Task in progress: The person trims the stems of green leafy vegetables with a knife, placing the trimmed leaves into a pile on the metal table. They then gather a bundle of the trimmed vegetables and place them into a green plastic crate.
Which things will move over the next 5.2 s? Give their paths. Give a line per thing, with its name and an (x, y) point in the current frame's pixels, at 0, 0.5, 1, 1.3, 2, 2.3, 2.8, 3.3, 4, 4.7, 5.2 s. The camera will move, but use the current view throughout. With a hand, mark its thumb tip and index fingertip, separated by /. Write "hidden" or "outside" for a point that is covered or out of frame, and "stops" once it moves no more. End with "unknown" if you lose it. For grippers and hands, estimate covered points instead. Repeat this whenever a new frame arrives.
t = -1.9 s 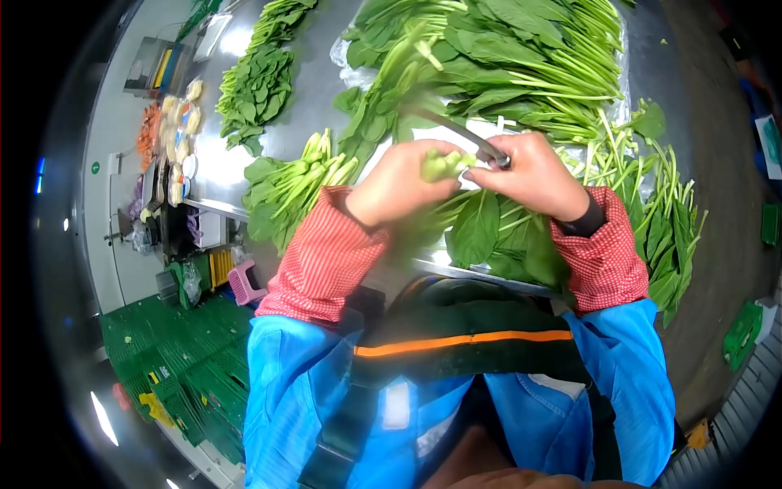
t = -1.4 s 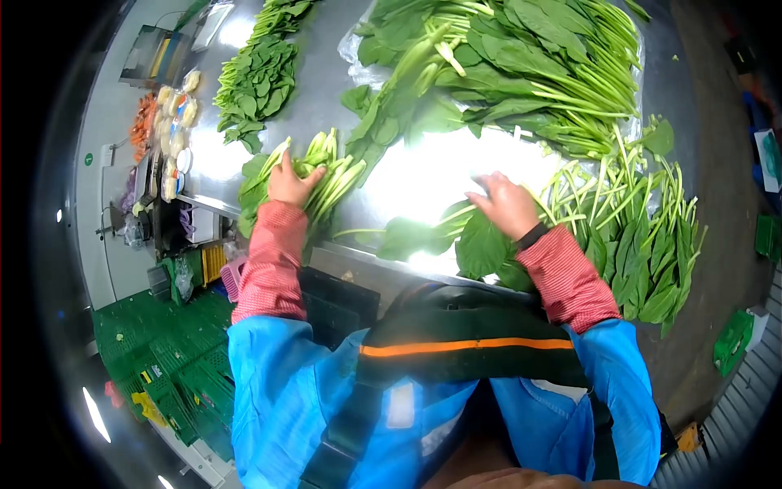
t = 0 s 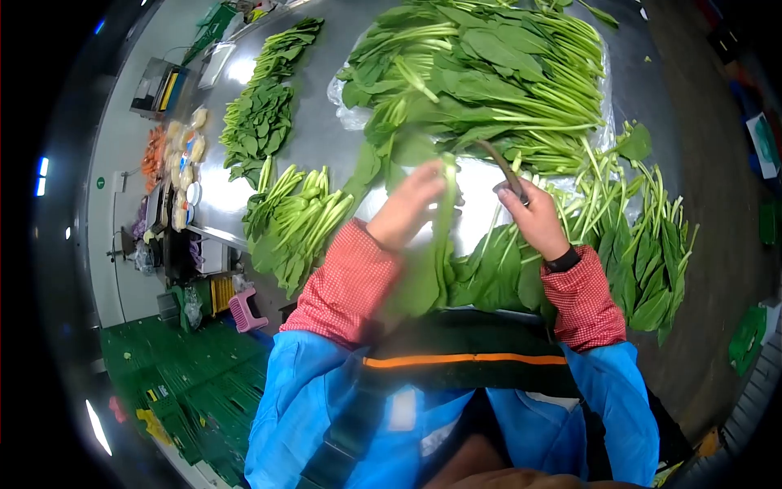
curved knife: (503, 169) (497, 187) (488, 182) (515, 172) (438, 135) (454, 133) (484, 129) (514, 156) (416, 159) (507, 209) (553, 239)
handful of leafy greens: (437, 232) (393, 135) (426, 232) (447, 242) (381, 234) (351, 219) (393, 195) (454, 243) (247, 198) (254, 214) hidden
left hand: (442, 180)/(453, 170) (409, 116)/(391, 102) (451, 211)/(451, 191) (463, 210)/(464, 196) (400, 210)/(400, 195) (372, 194)/(368, 195) (444, 193)/(448, 168) (476, 203)/(473, 192) (295, 180)/(294, 157) (364, 147)/(348, 109) (472, 135)/(478, 97)
right hand: (502, 193)/(500, 190) (493, 209)/(496, 204) (493, 192)/(500, 188) (513, 198)/(517, 188) (439, 149)/(455, 131) (426, 101)/(434, 101) (478, 172)/(483, 172) (500, 191)/(497, 182) (422, 175)/(427, 161) (417, 213)/(426, 194) (549, 271)/(557, 266)

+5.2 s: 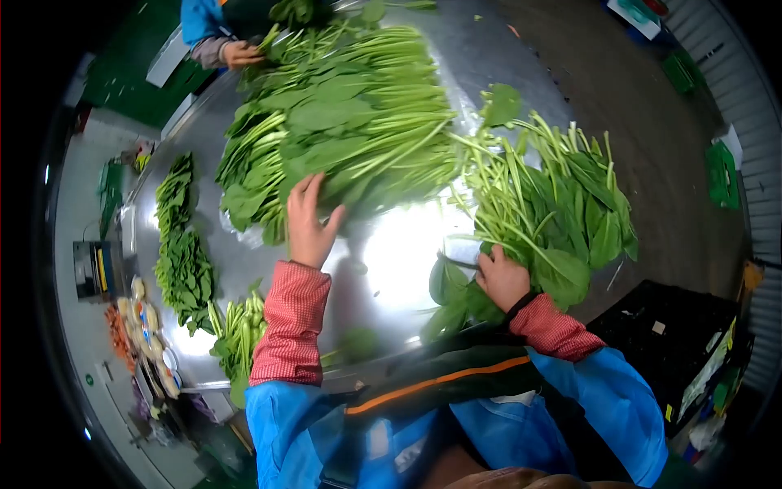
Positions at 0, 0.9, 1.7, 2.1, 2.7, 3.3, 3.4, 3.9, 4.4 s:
curved knife: (469, 244) hidden (417, 128) (432, 129) (494, 156) (483, 141) (499, 140) (537, 166) (484, 150)
heap of discarded leaves and stems: (550, 208) (596, 134) hidden hidden hidden hidden hidden hidden hidden
handful of leafy greens: hidden hidden hidden hidden hidden (451, 185) (454, 201) (495, 240) (466, 266)
left hand: (338, 209)/(321, 175) (329, 197)/(303, 145) (320, 147)/(326, 115) (330, 141)/(332, 133) (408, 276)/(388, 246) (468, 199)/(462, 176) (490, 204)/(482, 185) (509, 221)/(500, 207) (473, 241)/(463, 220)
right hand: (482, 273)/(486, 265) (549, 130)/(549, 117) (396, 128)/(400, 146) (407, 134)/(412, 145) (485, 181)/(490, 184) (483, 184)/(483, 176) (497, 184)/(496, 175) (532, 200)/(527, 188) (483, 179)/(478, 172)

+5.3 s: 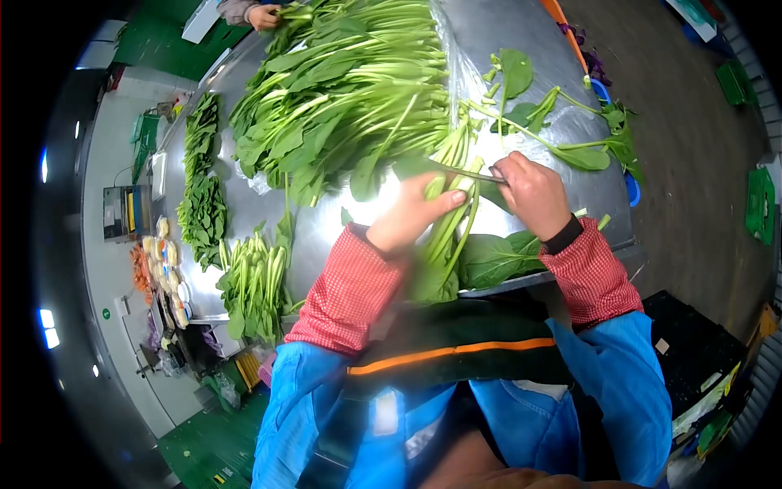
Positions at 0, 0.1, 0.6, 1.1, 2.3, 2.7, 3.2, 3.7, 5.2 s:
curved knife: (477, 175) (488, 167) (465, 147) (452, 117) (465, 135) (420, 140) (428, 93) (447, 113) (395, 61)
handful of leafy greens: (442, 232) (444, 235) (392, 215) (390, 235) (436, 215) (375, 213) (294, 228) (365, 199) (213, 279)
left hand: (459, 196)/(462, 185) (460, 200)/(462, 188) (394, 204)/(356, 153) (397, 227)/(399, 214) (449, 193)/(441, 189) (393, 197)/(373, 163) (318, 213)/(308, 212) (408, 196)/(400, 167) (227, 252)/(214, 240)
right hand: (499, 181)/(501, 173) (513, 176)/(514, 168) (452, 195)/(456, 185) (472, 129)/(462, 117) (457, 187)/(456, 169) (422, 186)/(429, 174) (421, 101)/(431, 88) (452, 157)/(453, 141) (389, 83)/(404, 73)

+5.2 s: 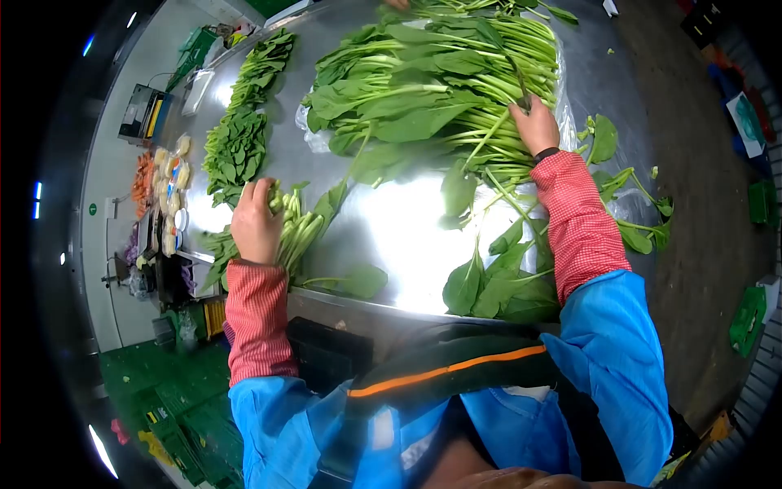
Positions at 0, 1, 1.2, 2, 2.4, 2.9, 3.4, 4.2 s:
curved knife: (522, 88) (576, 146) (548, 204) (538, 185) (510, 176) (507, 179) (552, 127) (542, 137)
handful of leafy greens: hidden (500, 195) (508, 232) (451, 237) (414, 232) (484, 237) (485, 245) (500, 248)
left hand: (278, 202)/(270, 183) (519, 207)/(518, 179) (531, 219)/(532, 204) (472, 217)/(468, 214) (443, 214)/(438, 196) (494, 210)/(496, 195) (490, 214)/(493, 210) (522, 237)/(520, 228)
right hand: (509, 105)/(522, 102) (559, 184)/(560, 173) (555, 215)/(560, 209) (520, 226)/(518, 221) (502, 201)/(510, 199) (498, 209)/(500, 205) (544, 147)/(557, 129) (535, 148)/(545, 134)

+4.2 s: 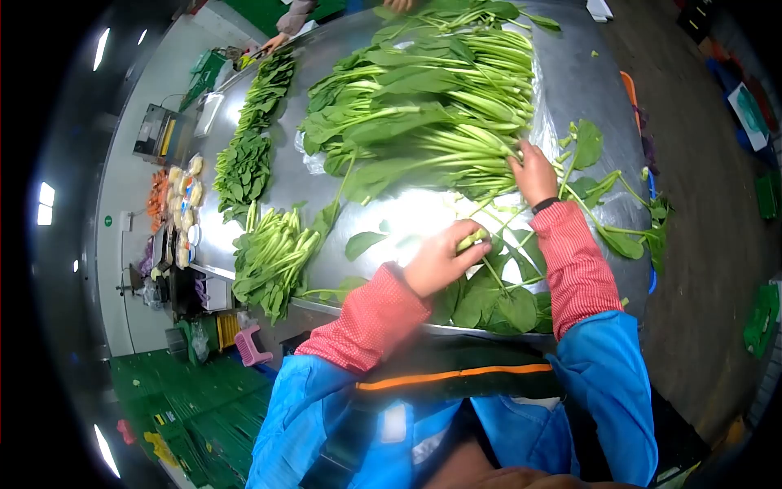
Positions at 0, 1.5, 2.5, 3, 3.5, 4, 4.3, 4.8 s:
curved knife: (516, 147) (538, 203) (492, 142) (586, 191) (584, 194) (571, 177) (585, 187) (492, 183)
handful of leafy greens: (462, 257) (485, 254) (411, 235) (492, 226) (500, 257) (489, 264) (480, 258) (470, 267)
left hand: (483, 245)/(482, 237) (505, 237)/(507, 216) (439, 227)/(430, 208) (514, 219)/(520, 186) (514, 228)/(514, 206) (511, 233)/(506, 208) (494, 224)/(486, 213) (489, 246)/(498, 201)
right hand: (509, 158)/(519, 143) (523, 236)/(525, 231) (485, 184)/(501, 177) (576, 209)/(580, 203) (579, 211)/(580, 206) (549, 211)/(555, 197) (550, 239)/(551, 231) (486, 222)/(489, 205)

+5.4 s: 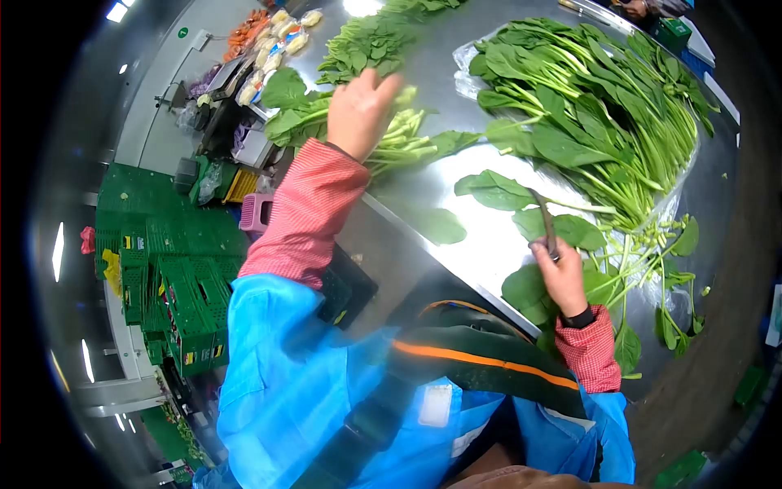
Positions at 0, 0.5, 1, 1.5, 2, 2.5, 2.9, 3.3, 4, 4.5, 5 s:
curved knife: (546, 221) (430, 180) (402, 163) (403, 156) (378, 121) (295, 31) (319, 41) (395, 77) (346, 55) (439, 172) (524, 225)
large bundle of trimmed greens: (393, 141) (349, 136) (364, 150) (370, 153) (359, 132) (306, 67) (322, 87) (327, 92) stops
single leafy vegetable stalk: hidden hidden hidden hidden hidden hidden (346, 125) (346, 125) (316, 90) hidden hidden
left hand: (385, 102)/(398, 82) (348, 90)/(343, 78) (374, 106)/(378, 97) (384, 115)/(385, 115) (364, 104)/(383, 103) (272, 60)/(285, 53) (288, 87)/(294, 87) (285, 111)/(279, 113) (295, 73)/(302, 71) (302, 79)/(298, 66) (465, 48)/(461, 33)
right hand: (535, 247)/(535, 244) (415, 192)/(417, 197) (393, 166)/(385, 185) (387, 157)/(383, 175) (365, 119)/(362, 135) (287, 42)/(307, 44) (312, 47)/(323, 45) (385, 85)/(407, 77) (337, 69)/(345, 60) (433, 173)/(453, 167) (517, 225)/(528, 232)

